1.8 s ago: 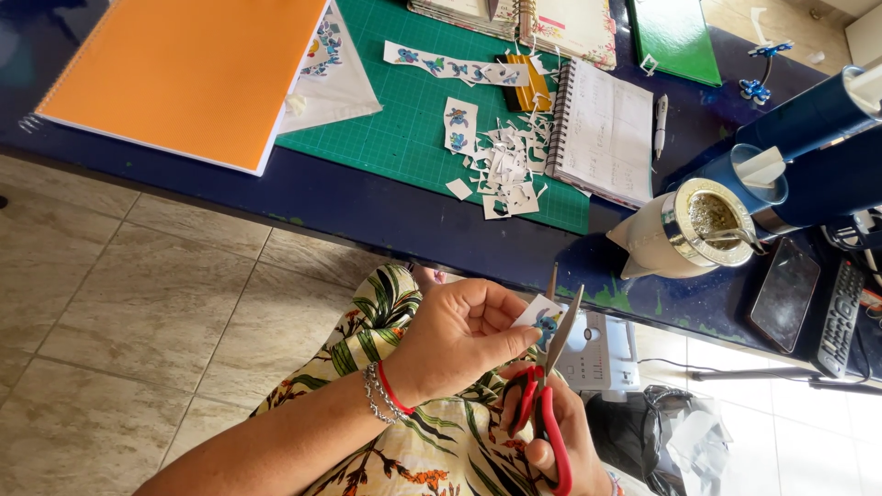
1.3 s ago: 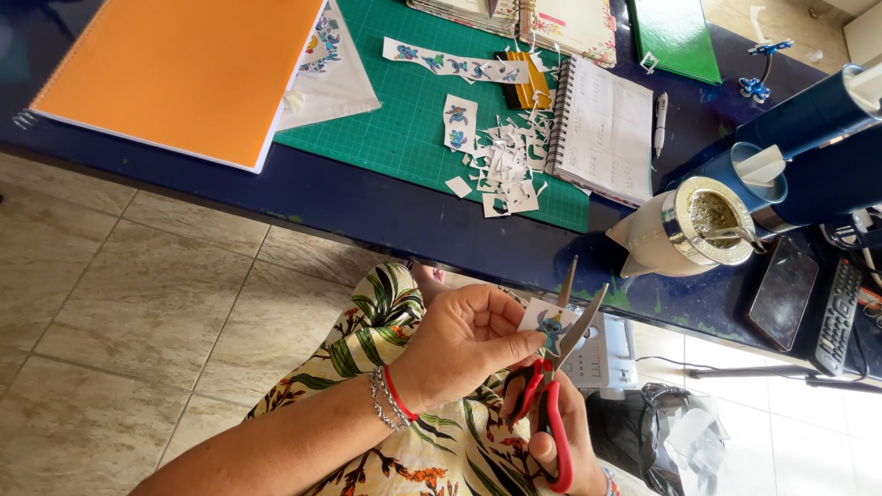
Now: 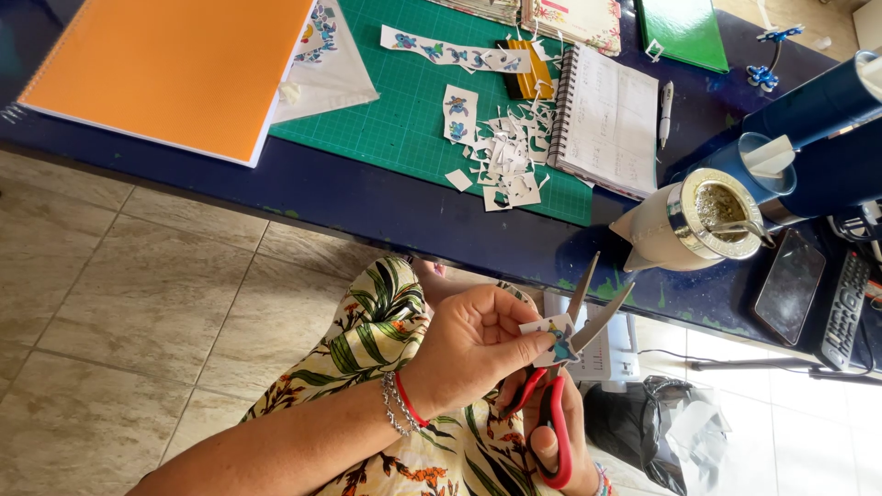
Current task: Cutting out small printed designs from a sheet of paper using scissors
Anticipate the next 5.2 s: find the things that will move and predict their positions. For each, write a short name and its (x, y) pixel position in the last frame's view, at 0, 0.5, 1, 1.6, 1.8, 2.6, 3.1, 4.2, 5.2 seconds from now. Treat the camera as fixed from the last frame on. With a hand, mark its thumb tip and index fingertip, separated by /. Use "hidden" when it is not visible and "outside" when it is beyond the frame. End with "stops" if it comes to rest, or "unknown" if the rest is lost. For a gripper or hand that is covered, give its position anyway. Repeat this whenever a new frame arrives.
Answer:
red-handled scissors: (560, 358) (557, 360) (559, 354) (558, 356) (555, 357) (552, 355) (536, 365) (535, 365) (548, 361)
small paper with one blue cartoon design: (551, 340) (551, 335) (554, 323) (546, 326) (544, 321) (543, 316) (547, 320) stops
left hand: (547, 343)/(533, 324) (544, 334)/(539, 315) (547, 341)/(543, 305) (545, 343)/(538, 316) (541, 336)/(534, 311) (536, 337)/(529, 304) (532, 319)/(518, 286) (531, 324)/(523, 294) (529, 332)/(544, 291)
right hand: (544, 435)/(519, 388) (546, 435)/(516, 365) (539, 431)/(517, 383) (550, 433)/(522, 375) (546, 430)/(517, 368) (547, 433)/(514, 365) (539, 441)/(501, 374) (539, 440)/(500, 371) (549, 437)/(510, 365)

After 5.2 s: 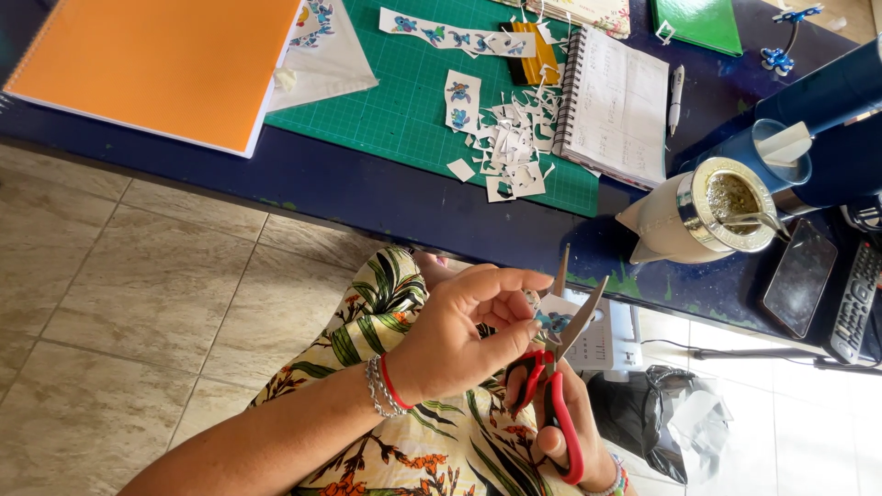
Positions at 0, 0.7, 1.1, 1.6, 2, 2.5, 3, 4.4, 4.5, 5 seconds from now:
red-handled scissors: (551, 358) (564, 352) (568, 352) (570, 353) (568, 352) (574, 348) (581, 344) (565, 353) stops
small paper with one blue cartoon design: (550, 320) (563, 326) (567, 330) (569, 330) (567, 325) (577, 330) (575, 329) (555, 315) stops
left hand: (532, 329)/(548, 287) (550, 328)/(540, 319) (553, 340)/(550, 319) (556, 341)/(544, 329) (555, 336)/(544, 321) (561, 335)/(562, 324) (557, 331)/(564, 326) (553, 325)/(557, 308) stops
right hand: (552, 437)/(513, 361) (556, 432)/(526, 369) (555, 429)/(531, 376) (553, 425)/(533, 385) (552, 425)/(523, 384) (562, 415)/(536, 339) (572, 421)/(537, 373) (562, 421)/(527, 342) (562, 422)/(526, 340) (562, 425)/(526, 362)

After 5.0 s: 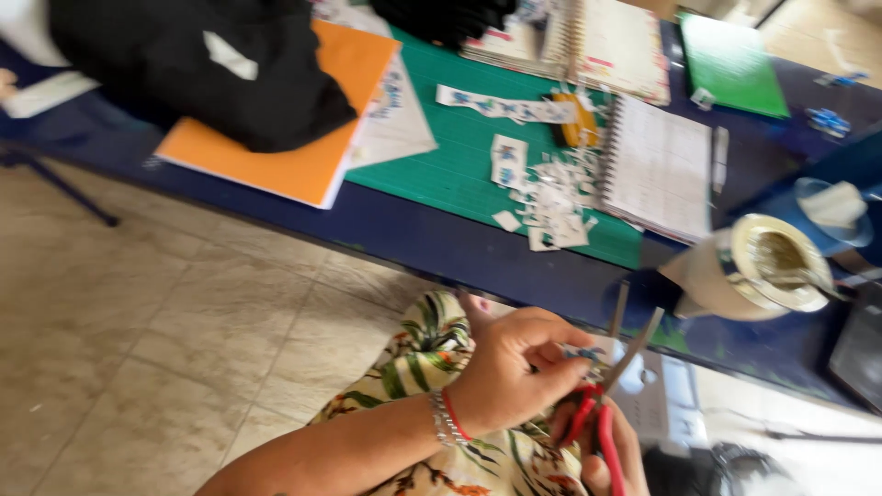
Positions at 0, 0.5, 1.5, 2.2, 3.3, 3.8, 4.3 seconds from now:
red-handled scissors: (601, 390) (598, 391) (589, 405) (589, 406) (596, 400) (603, 403) (613, 403)
small paper with one blue cartoon design: (586, 354) (584, 355) (596, 348) (597, 363) (593, 365) (600, 378) (617, 387)
left hand: (585, 361)/(591, 350) (590, 369)/(588, 349) (584, 356)/(580, 339) (586, 365)/(584, 350) (583, 368)/(595, 336) (592, 368)/(584, 360) (604, 387)/(594, 381)
right hand: (595, 465)/(563, 405) (591, 464)/(560, 402) (588, 472)/(548, 405) (595, 480)/(548, 399) (596, 475)/(554, 416) (596, 476)/(558, 417) (597, 476)/(569, 431)

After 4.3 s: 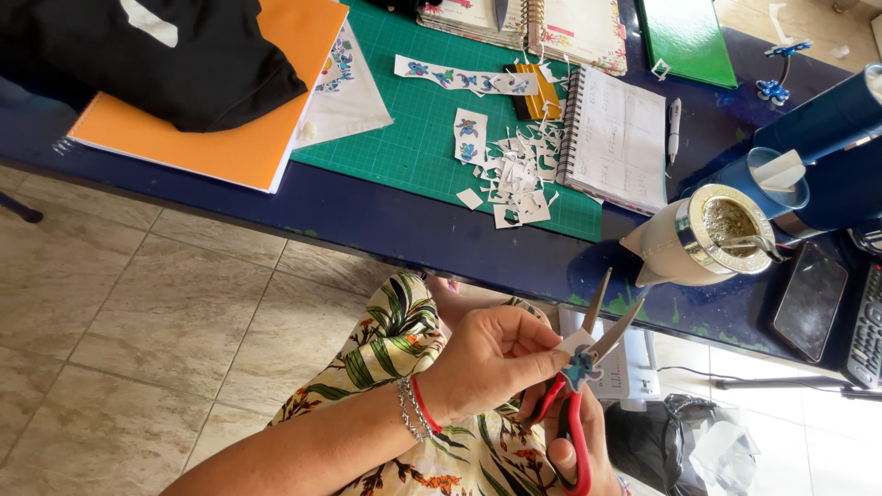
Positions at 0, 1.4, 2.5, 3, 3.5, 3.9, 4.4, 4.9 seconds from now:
red-handled scissors: (576, 375) (580, 376) hidden hidden (556, 354) (563, 357) (559, 361) (556, 363)
small paper with one blue cartoon design: (579, 360) (582, 365) (558, 333) (550, 316) (544, 321) (556, 324) stops
left hand: (567, 360)/(557, 356) (567, 353)/(558, 362) (554, 332)/(545, 312) (539, 335)/(532, 301) (553, 332)/(543, 320) (557, 340)/(551, 326) (554, 336)/(550, 323) (549, 330)/(542, 319)
right hand: (562, 448)/(535, 406) (566, 450)/(553, 380) unknown

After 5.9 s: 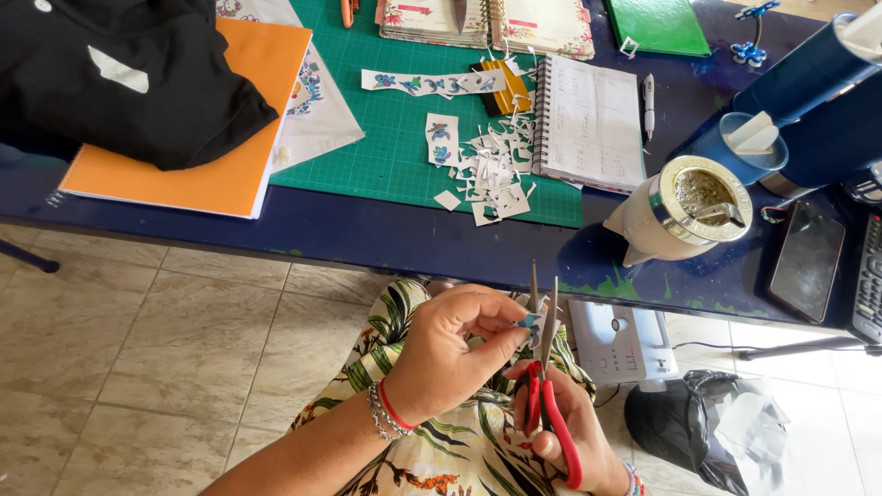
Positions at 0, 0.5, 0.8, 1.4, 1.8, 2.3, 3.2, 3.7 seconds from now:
small paper with one blue cartoon design: (532, 325) (535, 338) (538, 345) (538, 342) (529, 337) (529, 344) (546, 355) (542, 351)
left hand: (523, 332)/(523, 321) (529, 343)/(529, 331) (531, 349)/(531, 338) (531, 345)/(532, 333) (521, 337)/(521, 327) (524, 343)/(524, 332) (538, 346)/(534, 340) (533, 341)/(531, 335)
right hand: (541, 438)/(508, 379) (547, 446)/(506, 375) (547, 448)/(516, 405) (551, 444)/(509, 375) (541, 444)/(504, 380) (543, 442)/(504, 376) (545, 438)/(519, 400) (542, 433)/(515, 382)

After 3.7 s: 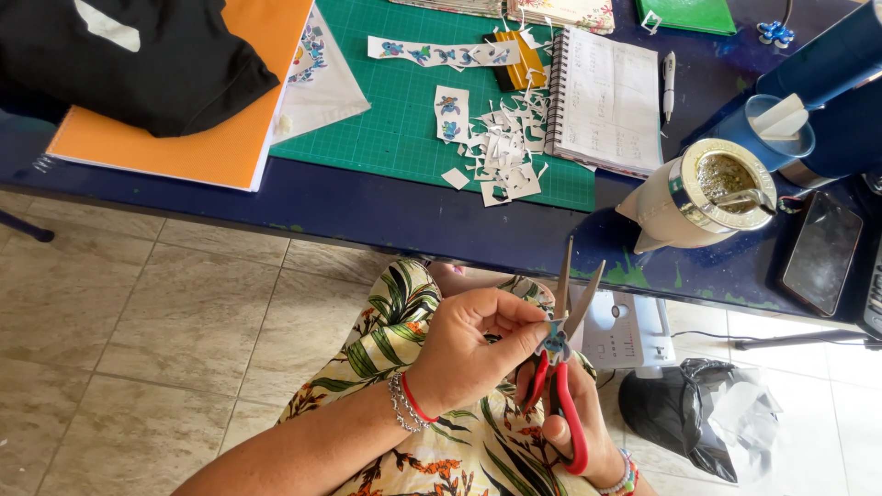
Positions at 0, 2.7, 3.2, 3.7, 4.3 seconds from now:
red-handled scissors: (557, 353) hidden hidden hidden (524, 302)
short paper strip with cartoon designs: (451, 113) (451, 113) (450, 112) (484, 187) (513, 257)
left hand: (545, 329)/(543, 323) (460, 110)/(459, 66) (453, 119)/(450, 81) (467, 185)/(457, 162) (498, 262)/(487, 242)

